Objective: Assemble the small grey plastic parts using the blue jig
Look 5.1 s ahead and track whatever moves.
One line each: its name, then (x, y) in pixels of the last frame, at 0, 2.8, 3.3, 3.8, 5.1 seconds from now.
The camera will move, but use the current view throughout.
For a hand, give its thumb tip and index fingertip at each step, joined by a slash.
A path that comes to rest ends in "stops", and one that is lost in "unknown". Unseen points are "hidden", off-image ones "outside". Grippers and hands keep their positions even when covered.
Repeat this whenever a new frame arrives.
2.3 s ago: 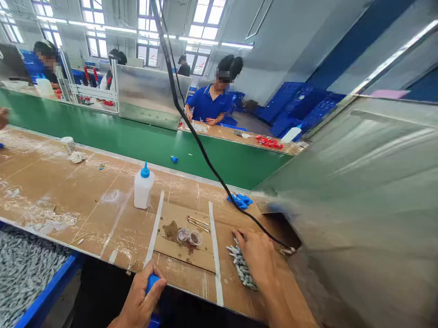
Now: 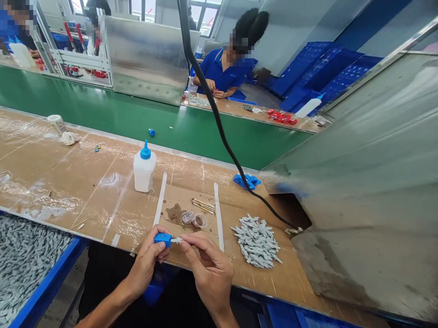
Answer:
blue plastic housing: (163, 240) (212, 141) stops
small grey plastic part: (176, 241) (163, 138) stops
blue plastic housing: hidden hidden hidden (210, 267) (167, 242)

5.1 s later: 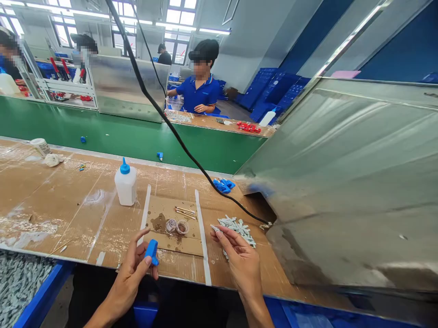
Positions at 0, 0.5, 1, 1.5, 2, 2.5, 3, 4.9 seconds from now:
blue plastic housing: (151, 252) (147, 254) (145, 251) (149, 246) (151, 248) (149, 259) (202, 250) (169, 160)
small grey plastic part: (215, 229) (188, 227) (176, 225) (175, 231) (161, 245) (158, 263) (217, 256) (168, 164)
left hand: (148, 252)/(151, 234) (145, 252)/(154, 251) (144, 250)/(149, 255) (150, 245)/(154, 249) (152, 247)/(155, 248) (150, 264)/(154, 258) (157, 267)/(161, 239) (154, 261)/(156, 262)
right hand: (217, 232)/(216, 226) (193, 230)/(191, 225) (177, 227)/(173, 223) (179, 232)/(178, 227) (165, 245)/(162, 242) (161, 268)/(156, 265) (223, 258)/(224, 251) unknown

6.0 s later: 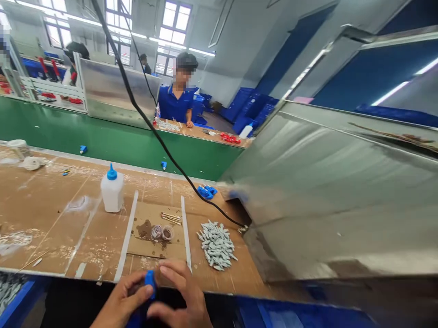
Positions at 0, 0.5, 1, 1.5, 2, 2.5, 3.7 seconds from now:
blue plastic housing: (149, 283) (143, 271) (135, 266) (134, 261) (131, 263) (135, 256) (135, 272)
small grey plastic part: hidden hidden (194, 236) (177, 234) (158, 230) (157, 236) (141, 272)
left hand: (154, 288)/(162, 286) (146, 274)/(150, 269) (142, 266)/(145, 263) (133, 260)/(140, 261) (126, 254)/(134, 262) (131, 253)/(138, 256) (132, 276)/(139, 268)
right hand: (158, 302)/(164, 268) (199, 236)/(197, 231) (195, 240)/(195, 232) (182, 235)/(181, 232) (162, 232)/(156, 228) (163, 238)/(159, 234) (145, 279)/(138, 274)

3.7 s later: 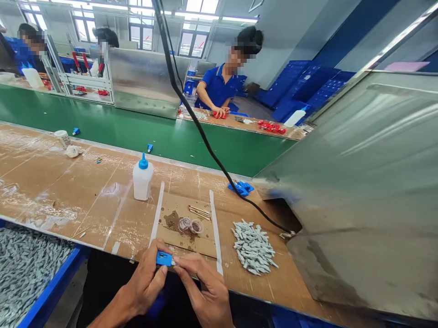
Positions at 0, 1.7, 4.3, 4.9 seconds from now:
blue plastic housing: (164, 259) (140, 151) stops
small grey plastic part: (174, 261) hidden (137, 153) (137, 153)
left hand: (164, 263)/(170, 256) (173, 267)/(171, 274) (199, 278)/(212, 282) (167, 247)/(175, 256)
right hand: (178, 268)/(172, 263) (281, 196)/(280, 190) unknown

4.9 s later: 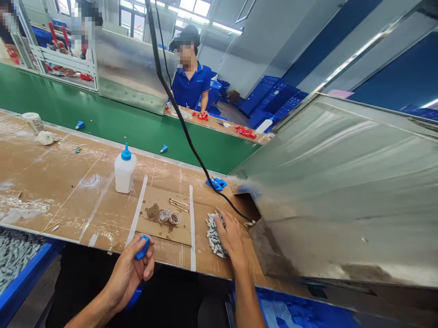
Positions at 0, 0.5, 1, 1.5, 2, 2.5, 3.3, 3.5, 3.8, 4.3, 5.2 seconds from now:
blue plastic housing: (142, 247) (146, 248) (142, 239) (138, 238) (145, 243) (137, 237) (139, 236) (141, 237) (141, 236) (138, 238) (140, 250)
small grey plastic part: hidden hidden (194, 224) (188, 218) (160, 244) (170, 214) (163, 221) (153, 231) (149, 233) (149, 240) (151, 255)
left hand: (146, 235)/(153, 243) (148, 244)/(153, 257) (146, 240)/(150, 231) (142, 238)/(147, 234) (160, 243)/(153, 247) (140, 233)/(144, 239) (142, 233)/(144, 239) (144, 234)/(146, 239) (144, 234)/(146, 238) (139, 241)/(143, 237) (142, 255)/(146, 250)
right hand: (216, 216)/(215, 209) (213, 215)/(208, 212) (197, 228)/(197, 222) (192, 218)/(191, 214) (162, 240)/(162, 244) (172, 210)/(174, 211) (167, 218)/(168, 221) (160, 227)/(160, 231) (155, 228)/(155, 233) (153, 244)/(149, 240) (155, 258)/(151, 255)

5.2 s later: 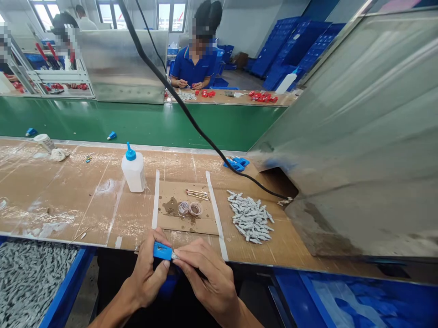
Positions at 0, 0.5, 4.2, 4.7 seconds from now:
blue plastic housing: (163, 251) (190, 242) (190, 131) (190, 131)
small grey plastic part: (174, 256) (207, 242) hidden hidden
left hand: (166, 256)/(170, 251) (175, 256)/(171, 227) unknown
right hand: (180, 259)/(175, 258) (213, 240)/(210, 237) unknown

